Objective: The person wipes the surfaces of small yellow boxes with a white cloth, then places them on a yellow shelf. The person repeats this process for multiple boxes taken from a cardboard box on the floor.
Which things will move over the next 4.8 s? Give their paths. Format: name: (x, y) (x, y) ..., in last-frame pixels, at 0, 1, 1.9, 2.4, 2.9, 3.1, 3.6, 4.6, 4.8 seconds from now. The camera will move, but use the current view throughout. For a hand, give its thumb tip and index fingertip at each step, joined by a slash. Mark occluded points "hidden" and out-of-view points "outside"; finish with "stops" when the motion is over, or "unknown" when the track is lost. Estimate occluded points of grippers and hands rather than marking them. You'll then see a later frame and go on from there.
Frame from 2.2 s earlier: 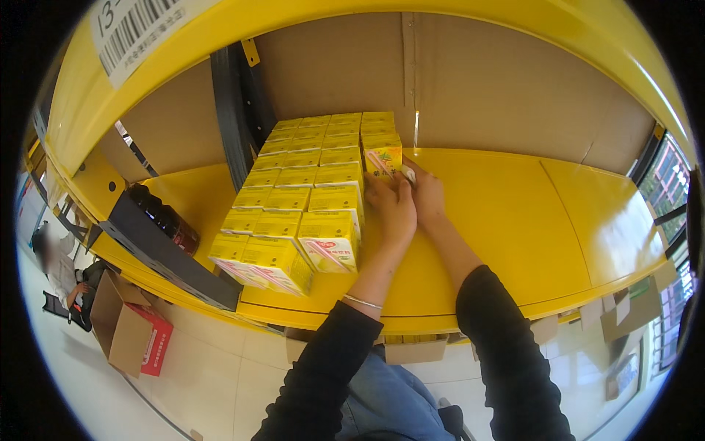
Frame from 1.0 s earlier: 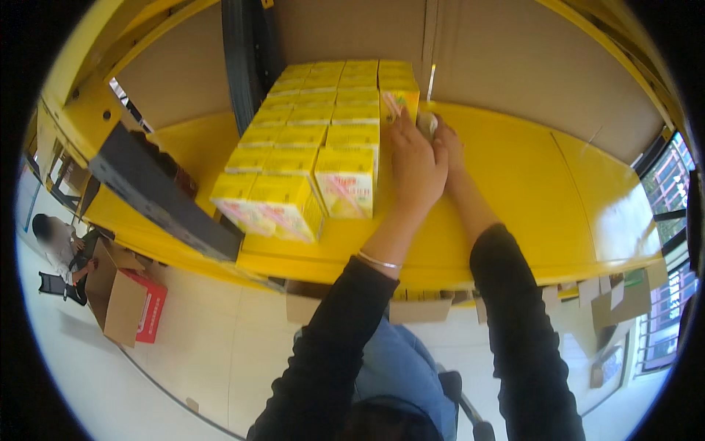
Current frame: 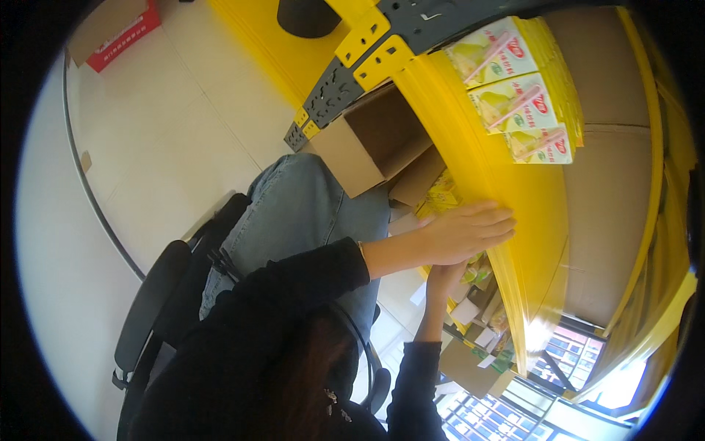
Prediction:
white cloth with pink trim: hidden (420, 239) (441, 236) (433, 302) (541, 295) (563, 246) (559, 227) (551, 238) (526, 242)
small yellow tea carton: hidden hidden (463, 212) (452, 269) (537, 262) (548, 229) (548, 226) (546, 221) (547, 221)
left hand: (480, 242)/(508, 232) (456, 209)/(468, 193) (453, 213)/(460, 199) (438, 275)/(465, 255) (529, 269)/(542, 241) (547, 233)/(554, 209) (536, 216)/(551, 196) stops
right hand: (444, 249)/(455, 237) (415, 226)/(433, 215) (451, 229)/(446, 212) (447, 296)/(448, 280) (527, 292)/(533, 281) (555, 248)/(571, 241) (546, 232)/(574, 214) (533, 247)/(557, 240) (506, 249)/(528, 233)

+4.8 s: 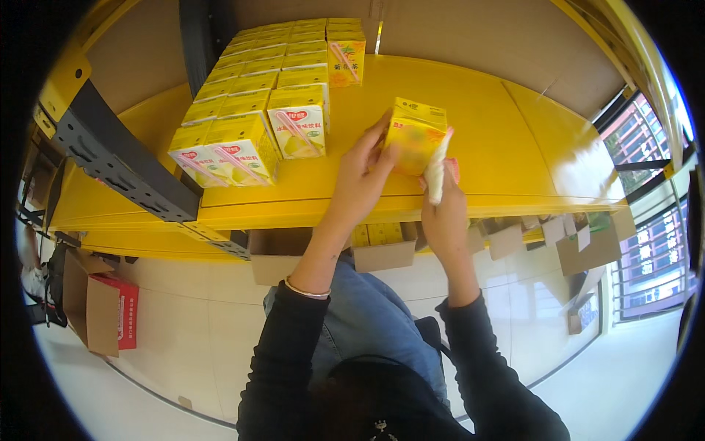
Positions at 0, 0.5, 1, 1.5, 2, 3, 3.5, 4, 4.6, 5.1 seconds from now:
white cloth with pink trim: (438, 165) (446, 132) (469, 130) (427, 138) (481, 167) (418, 170) (421, 95) (425, 128) (409, 104) (384, 83)
small yellow tea carton: (415, 137) (409, 133) (401, 140) (387, 137) (392, 131) (386, 117) (388, 121) (384, 119) (377, 97) (355, 70)
left hand: (401, 148)/(391, 116) (423, 169)/(384, 112) (405, 151)/(390, 122) (389, 140)/(373, 120) (406, 150)/(372, 117) (393, 152)/(358, 116) (394, 157)/(367, 124) (368, 151)/(355, 132) (384, 140)/(358, 116) (378, 112)/(344, 96)
right hand: (430, 194)/(429, 158) (431, 155)/(431, 132) (464, 147)/(457, 129) (418, 153)/(414, 132) (481, 184)/(469, 157) (417, 183)/(425, 146) (420, 109)/(415, 102) (400, 142)/(405, 124) (389, 114)/(400, 103) (368, 90)/(379, 84)

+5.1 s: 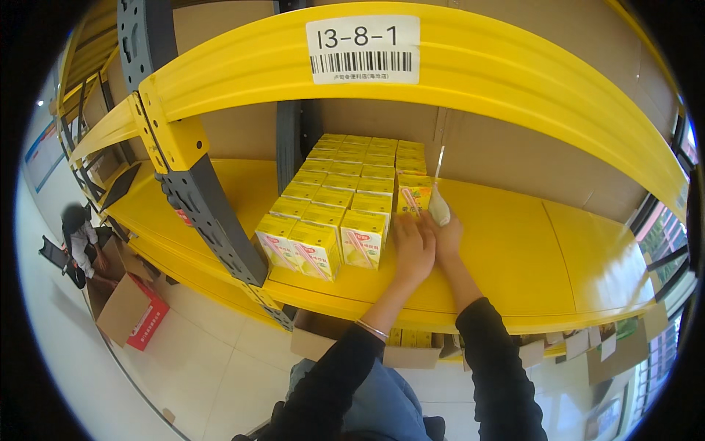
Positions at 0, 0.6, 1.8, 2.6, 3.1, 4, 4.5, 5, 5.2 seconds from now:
white cloth with pink trim: (438, 206) (440, 207) (442, 207) (450, 252) (423, 351) (418, 350) (416, 350) (402, 399) (422, 385)
small yellow tea carton: hidden hidden hidden hidden hidden hidden (422, 334) (425, 364) (447, 348)
left hand: (429, 233)/(403, 214) (431, 231)/(400, 214) (435, 233)/(408, 212) (428, 276)/(425, 261) (397, 327)/(402, 321) (423, 329)/(422, 313) (408, 335)/(411, 322) (396, 394)/(408, 356) (394, 380)/(419, 331)
right hand: (424, 212)/(434, 206) (425, 212)/(435, 206) (426, 213)/(436, 210) (441, 266)/(445, 255) (431, 353)/(432, 344) (402, 348)/(419, 326) (412, 347)/(434, 329) (405, 402)/(442, 381) (436, 381)/(478, 347)

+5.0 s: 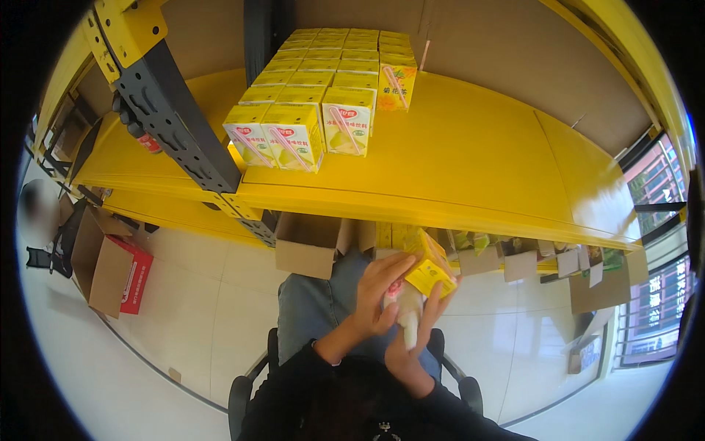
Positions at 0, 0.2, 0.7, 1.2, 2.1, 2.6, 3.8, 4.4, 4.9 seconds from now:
white cloth with pink trim: (407, 309) (434, 286) (462, 156) (424, 135) (449, 187) (482, 148) (455, 184) (439, 175) (450, 173)
small yellow tea carton: (428, 265) (460, 240) (435, 138) (439, 139) (445, 140) (444, 147) (424, 140) (404, 132) (404, 137)
left hand: (401, 303)/(408, 257) (402, 281)/(423, 220) (394, 138)/(403, 121) (422, 162)/(419, 133) (430, 152)/(427, 129) (424, 147)/(417, 125) (433, 162)/(423, 139) (402, 138)/(390, 115) (411, 145)/(392, 122)
right hand: (410, 312)/(448, 285) (449, 281)/(495, 237) (475, 162)/(470, 129) (423, 152)/(409, 120) (442, 210)/(426, 183) (476, 161)/(493, 131) (464, 200)/(458, 169) (432, 184)/(428, 152) (442, 191)/(454, 154)

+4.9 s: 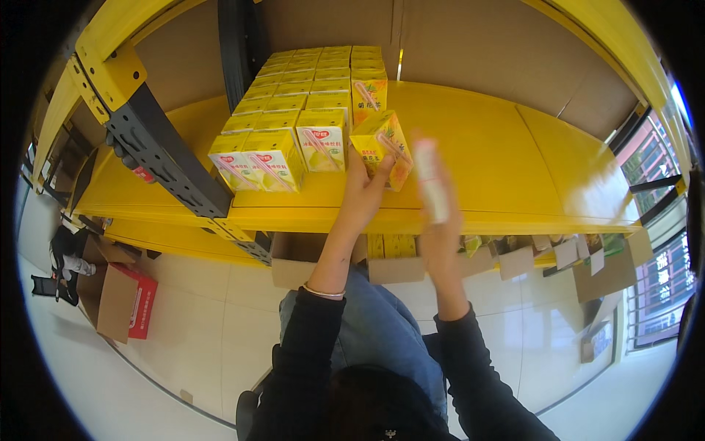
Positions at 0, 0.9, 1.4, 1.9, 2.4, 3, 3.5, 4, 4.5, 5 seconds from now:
white cloth with pink trim: (431, 180) (430, 168) (411, 149) (386, 130) (392, 129) (436, 184) (429, 246) (424, 248) (418, 250) (413, 272)
small yellow tea carton: (382, 149) (399, 141) (390, 120) (373, 104) (373, 104) (374, 110) stops
left hand: (390, 156)/(371, 135) (388, 163)/(367, 146) (385, 153)/(373, 139) (387, 138)/(368, 122) (393, 139)/(368, 124) (400, 195)/(397, 190) (400, 233)/(402, 229) (425, 226)/(417, 213) (414, 226)/(420, 226) (403, 257)/(397, 231)
right hand: (424, 199)/(433, 161) (437, 179)/(424, 155) (422, 163)/(411, 137) (395, 142)/(396, 113) (395, 136)/(394, 109) (438, 195)/(427, 179) (426, 251)/(427, 236) (412, 239)/(413, 229) (411, 247)/(414, 236) (407, 266)/(427, 247)

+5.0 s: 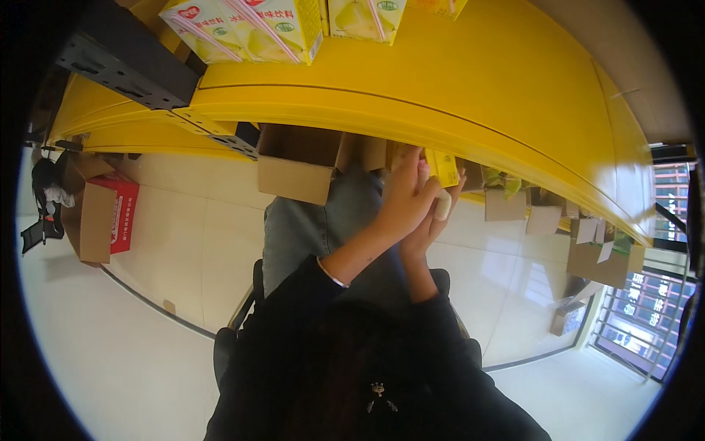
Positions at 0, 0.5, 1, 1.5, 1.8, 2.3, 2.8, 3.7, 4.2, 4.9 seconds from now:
white cloth with pink trim: (439, 201) (487, 270) (523, 82) (621, 84) (528, 39) (507, 79) (585, 134) (543, 79) (505, 109) (513, 106)
small yellow tea carton: (442, 168) (503, 229) (535, 50) (498, 65) (475, 57) (523, 47) (491, 61) (494, 54) (479, 48) (466, 55)
left hand: (433, 179)/(431, 144) (449, 275)/(469, 213) (485, 79)/(496, 38) (492, 82)/(472, 42) (485, 86)/(466, 43) (468, 84)/(472, 52) (474, 63)/(462, 28) (483, 96)/(447, 20) (488, 88)/(465, 28) (462, 48)/(452, 32)
right hand: (435, 191)/(463, 173) (501, 283)/(540, 236) (539, 91)/(557, 63) (599, 96)/(626, 74) (525, 85)/(531, 22) (475, 129)/(473, 71) (595, 154)/(600, 126) (534, 111)/(550, 71) (516, 136)/(513, 99) (497, 130)/(508, 88)

